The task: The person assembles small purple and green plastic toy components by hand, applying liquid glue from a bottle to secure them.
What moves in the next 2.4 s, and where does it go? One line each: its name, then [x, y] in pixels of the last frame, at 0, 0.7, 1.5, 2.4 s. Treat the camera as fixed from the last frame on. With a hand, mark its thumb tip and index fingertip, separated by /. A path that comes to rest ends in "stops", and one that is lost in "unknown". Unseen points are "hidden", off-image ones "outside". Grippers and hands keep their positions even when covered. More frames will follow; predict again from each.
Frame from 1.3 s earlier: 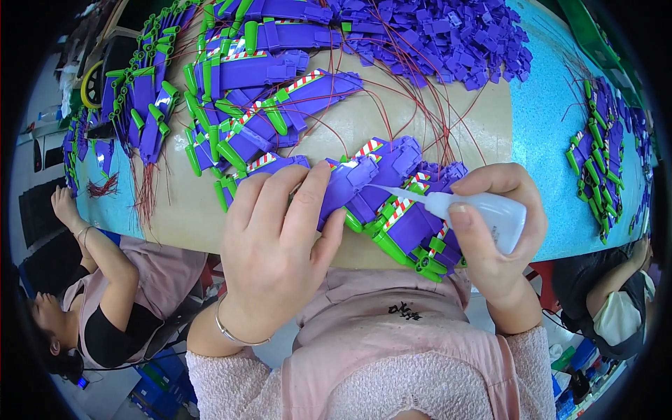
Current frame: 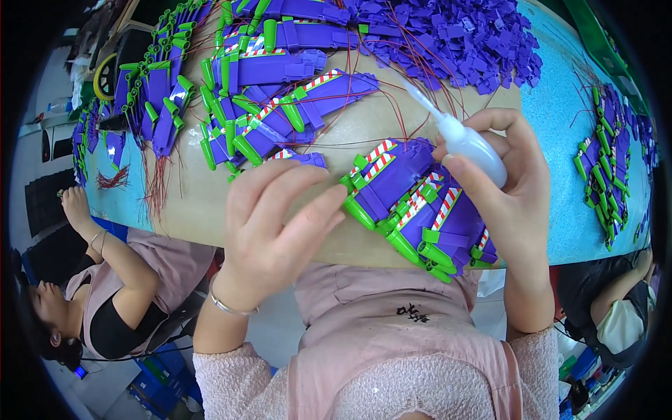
white glue bottle: [472, 149] [490, 158] [511, 202] [498, 217]
purple and green toy wing: [327, 98] [327, 98] [330, 195] [336, 202]
left hand: [333, 217]/[338, 191] [318, 202]/[330, 184] [310, 212]/[308, 162] [330, 221]/[354, 176]
right hand: [449, 157]/[470, 126] [457, 162]/[479, 131] [499, 188]/[507, 171] [468, 205]/[487, 183]

